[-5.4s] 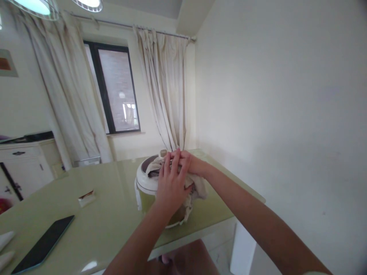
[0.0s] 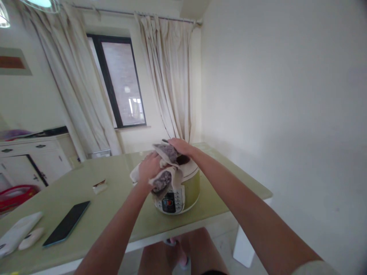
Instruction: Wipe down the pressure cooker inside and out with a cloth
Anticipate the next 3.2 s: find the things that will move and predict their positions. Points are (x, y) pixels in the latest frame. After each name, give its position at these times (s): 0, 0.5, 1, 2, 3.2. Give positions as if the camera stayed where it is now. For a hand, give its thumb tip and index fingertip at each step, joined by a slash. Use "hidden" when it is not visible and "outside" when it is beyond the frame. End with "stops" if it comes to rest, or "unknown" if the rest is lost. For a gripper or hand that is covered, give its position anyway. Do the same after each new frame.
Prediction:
beige patterned cloth: (163, 171) (187, 199) (169, 167) (180, 196) (174, 170)
white and gold pressure cooker: (177, 186) (171, 177) (178, 187) (173, 172) hidden
left hand: (168, 163)/(165, 159) (194, 200)/(203, 194) (169, 160)/(166, 158) (183, 204)/(182, 190) (183, 169)/(182, 160)

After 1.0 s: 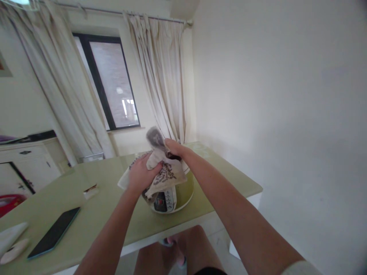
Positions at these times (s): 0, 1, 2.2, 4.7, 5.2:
beige patterned cloth: (161, 168) (172, 197) (165, 171) hidden hidden
white and gold pressure cooker: (171, 187) (165, 173) hidden (168, 179) (167, 174)
left hand: (160, 161)/(157, 159) (176, 205)/(174, 190) (175, 169)/(174, 161) unknown

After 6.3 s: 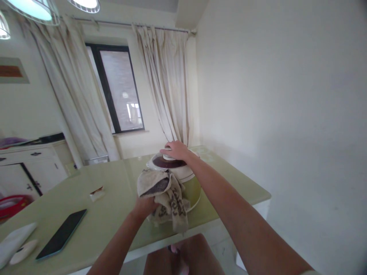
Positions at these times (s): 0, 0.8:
beige patterned cloth: (165, 194) (174, 180)
left hand: (163, 194)/(164, 180) (175, 181)/(175, 166)

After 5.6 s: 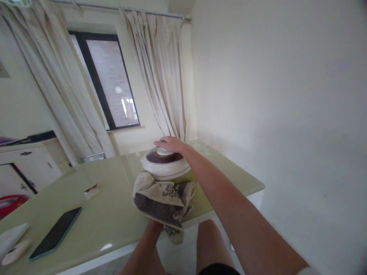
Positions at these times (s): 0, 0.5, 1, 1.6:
white and gold pressure cooker: (169, 174) (175, 179) (167, 169) (168, 186)
right hand: (153, 143)/(159, 146) (156, 142)/(159, 144) (161, 134)/(159, 136) (163, 169)/(167, 150)

